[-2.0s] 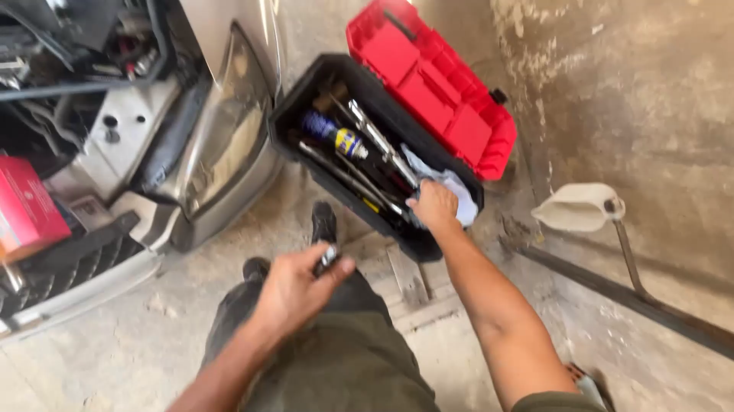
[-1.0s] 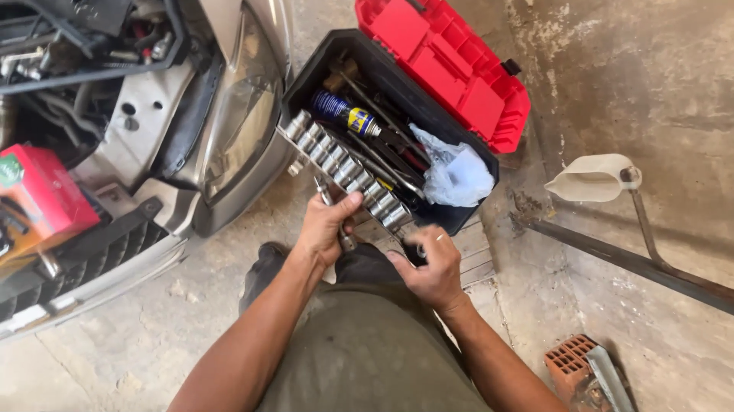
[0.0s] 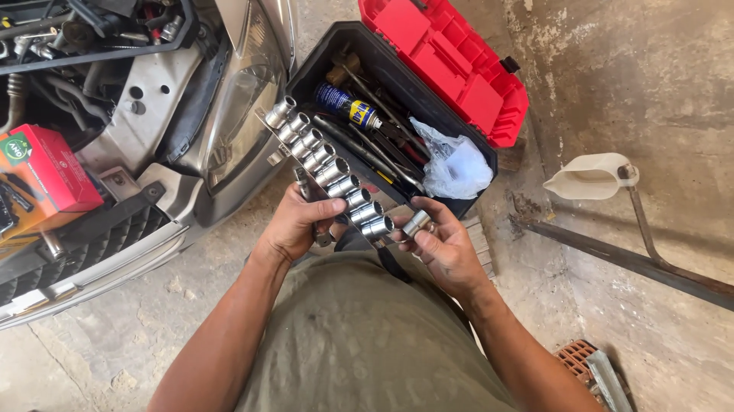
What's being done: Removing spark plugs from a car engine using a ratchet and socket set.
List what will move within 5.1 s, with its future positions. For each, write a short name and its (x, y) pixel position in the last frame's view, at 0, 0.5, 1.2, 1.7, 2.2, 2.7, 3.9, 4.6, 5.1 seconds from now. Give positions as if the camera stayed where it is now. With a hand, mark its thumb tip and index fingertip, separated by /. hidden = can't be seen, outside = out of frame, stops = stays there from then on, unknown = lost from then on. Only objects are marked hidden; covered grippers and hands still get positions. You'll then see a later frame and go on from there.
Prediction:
metal rail of chrome sockets: (329, 172) (333, 167) (332, 170) (333, 170) (335, 172) (337, 175) (344, 166) (387, 151) (372, 150)
short chrome socket: (416, 223) (418, 213) (414, 208) (410, 204) hidden hidden hidden (411, 151) (386, 153)
chrome extension bar: (311, 203) (313, 194) (311, 199) (315, 200) (314, 202) (314, 206) (320, 192) (357, 166) (347, 171)
left hand: (345, 205)/(336, 195) (356, 202)/(342, 192) (353, 209)/(345, 193) (347, 207)/(338, 200) (347, 207)/(338, 199) (351, 211)/(341, 204) (358, 198)/(353, 190) (396, 184)/(388, 132) (393, 189)/(381, 141)
right hand: (417, 235)/(416, 200) (427, 214)/(415, 197) (421, 208)/(412, 192) (411, 209)/(409, 187) (385, 163)/(373, 152) (337, 183)/(340, 175) (379, 250)/(380, 230) (412, 147)/(421, 128) (379, 155)/(394, 131)

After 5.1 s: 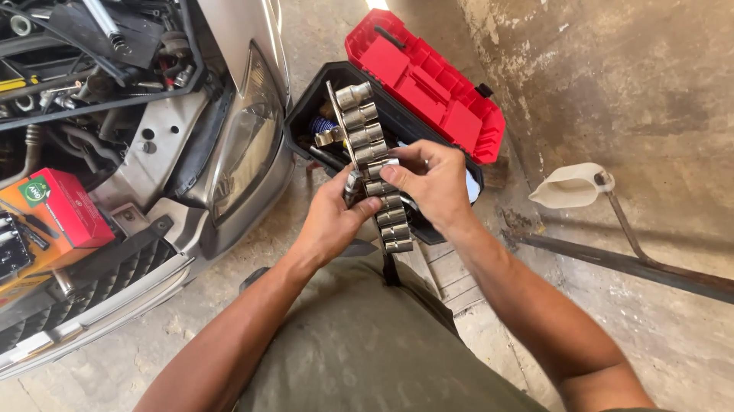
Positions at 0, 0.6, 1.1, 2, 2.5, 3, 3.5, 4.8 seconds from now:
metal rail of chrome sockets: (372, 166) (369, 163) (383, 165) (386, 173) (383, 170) (370, 173) (380, 173) (393, 175)
short chrome socket: (384, 168) (378, 166) (394, 164) (395, 172) (389, 173) (391, 179) (419, 169) (400, 178)
chrome extension bar: (351, 187) (351, 183) (366, 186) (372, 197) (371, 195) (332, 203) (338, 194) (353, 199)
left hand: (393, 199)/(380, 159) (379, 194)/(362, 154) (392, 198)/(374, 156) (388, 208)/(369, 159) (385, 205)/(363, 156) (360, 183)/(364, 162) (372, 184)/(376, 172) (394, 192)/(389, 165)
right hand: (378, 170)/(390, 149) (373, 172)/(385, 150) (388, 159)/(394, 145) (394, 161)/(389, 164) (391, 152)/(384, 176) (396, 191)/(389, 163) (432, 175)/(411, 152) (402, 176)/(410, 156)

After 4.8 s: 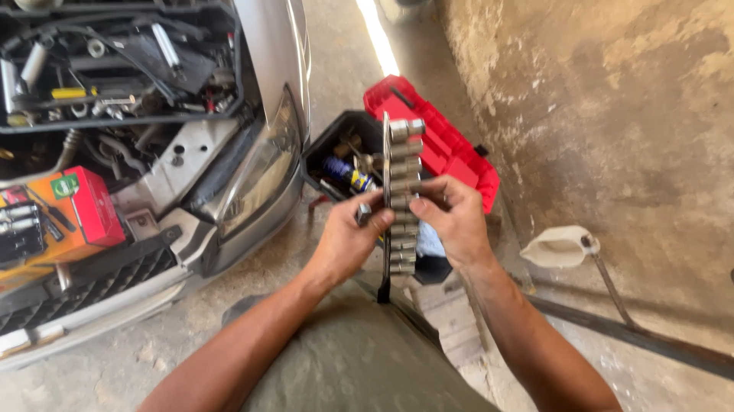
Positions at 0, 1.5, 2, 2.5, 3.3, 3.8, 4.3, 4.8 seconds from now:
chrome extension bar: (362, 215) (209, 354) (160, 409) outside outside outside outside outside
long chrome ratchet wrench: hidden hidden hidden (28, 339) outside outside outside outside
left hand: (400, 212)/(397, 189) (206, 301)/(214, 309) (159, 375)/(167, 380) outside outside outside outside outside
right hand: (407, 201)/(415, 185) (341, 88)/(354, 87) unknown

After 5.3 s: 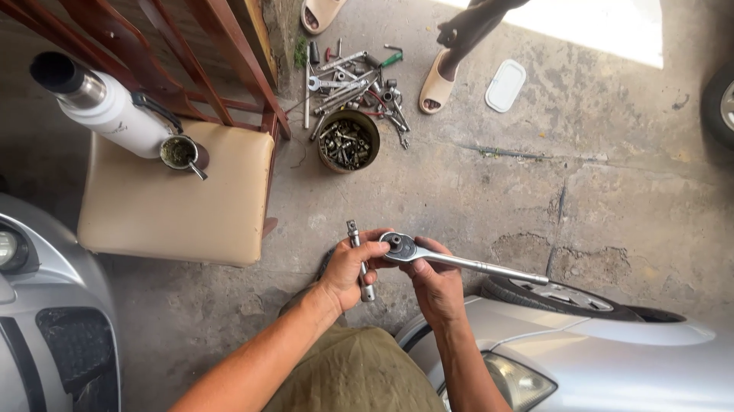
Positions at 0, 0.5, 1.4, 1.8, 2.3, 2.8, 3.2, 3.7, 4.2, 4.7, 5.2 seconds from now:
chrome extension bar: (360, 261) (356, 271) (376, 280) (411, 313) outside outside outside outside outside outside outside
long chrome ratchet wrench: (459, 262) (457, 273) (477, 303) (522, 367) outside outside outside outside outside outside outside
left hand: (388, 246)/(389, 228) (382, 258)/(385, 245) (404, 268)/(408, 261) (440, 304)/(439, 305) outside outside outside outside outside outside outside
right hand: (414, 258)/(420, 237) (435, 272)/(438, 259) (458, 295)/(455, 286) (499, 354)/(498, 335) outside outside outside outside outside outside outside

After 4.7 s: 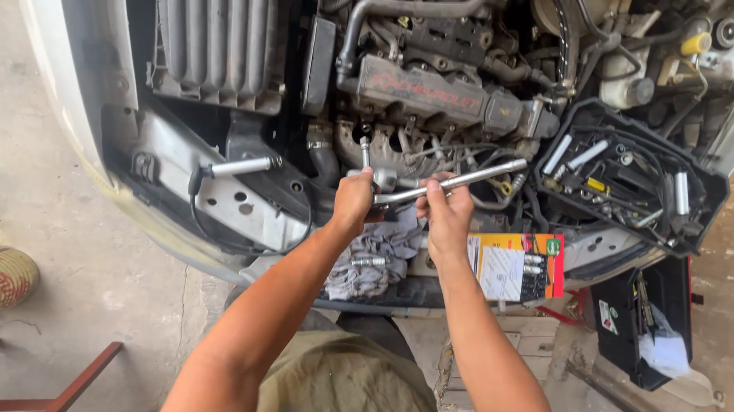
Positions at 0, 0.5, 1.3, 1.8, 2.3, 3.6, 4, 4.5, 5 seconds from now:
chrome extension bar: (366, 160) (369, 148) (370, 140) (371, 138) (372, 147) (216, 298) (216, 294) (207, 291) (95, 353)
long chrome ratchet wrench: (450, 183) (431, 137) (438, 148) (437, 165) (448, 183) outside outside outside outside
slim silver spark plug socket: hidden hidden hidden hidden hidden hidden hidden (367, 143) (369, 204)
left hand: (367, 168)/(379, 191) (372, 160)/(374, 175) (370, 153)/(367, 164) (377, 151)/(373, 162) (381, 167)/(371, 177) (220, 308)/(229, 332) (226, 304)/(231, 330) (213, 301)/(223, 325) (100, 361)/(128, 384)
right hand: (431, 182)/(433, 178) (416, 141)/(414, 138) (424, 147)/(424, 142) (437, 163)/(436, 161) (437, 178)/(440, 176) (369, 126)/(376, 123) (367, 122)/(373, 124) (376, 149)/(374, 151) (373, 192)/(362, 186)

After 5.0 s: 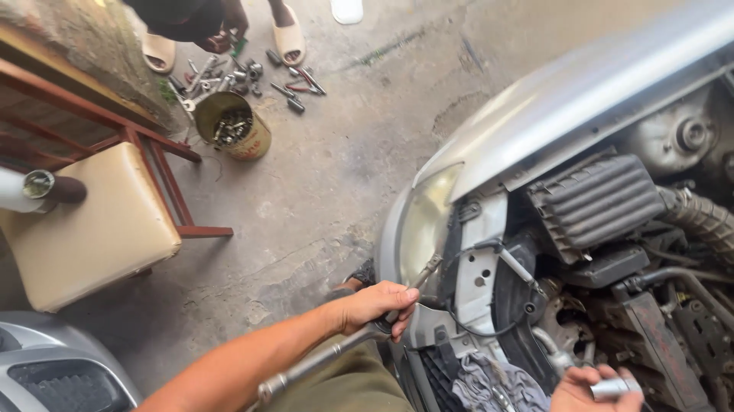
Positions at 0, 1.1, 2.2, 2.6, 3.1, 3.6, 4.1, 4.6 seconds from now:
chrome extension bar: (414, 286) (122, 261) (169, 276) (208, 317) (263, 377) outside outside outside
long chrome ratchet wrench: (300, 368) (81, 387) outside outside outside outside outside (251, 411)
slim silver spark plug socket: (614, 388) (205, 143) (229, 249) (261, 275) (288, 379) outside outside outside
wide dark spark plug socket: hidden (173, 114) (219, 212) (243, 268) (281, 359) outside outside outside
left hand: (417, 294)/(400, 318) (124, 267)/(135, 296) (172, 280)/(162, 317) (212, 328)/(189, 358) (263, 393)/outside outside outside outside
right hand: (630, 386)/(618, 373) (168, 108)/(190, 112) (223, 206)/(226, 196) (237, 267)/(254, 239) (237, 391)/(271, 330) outside outside outside

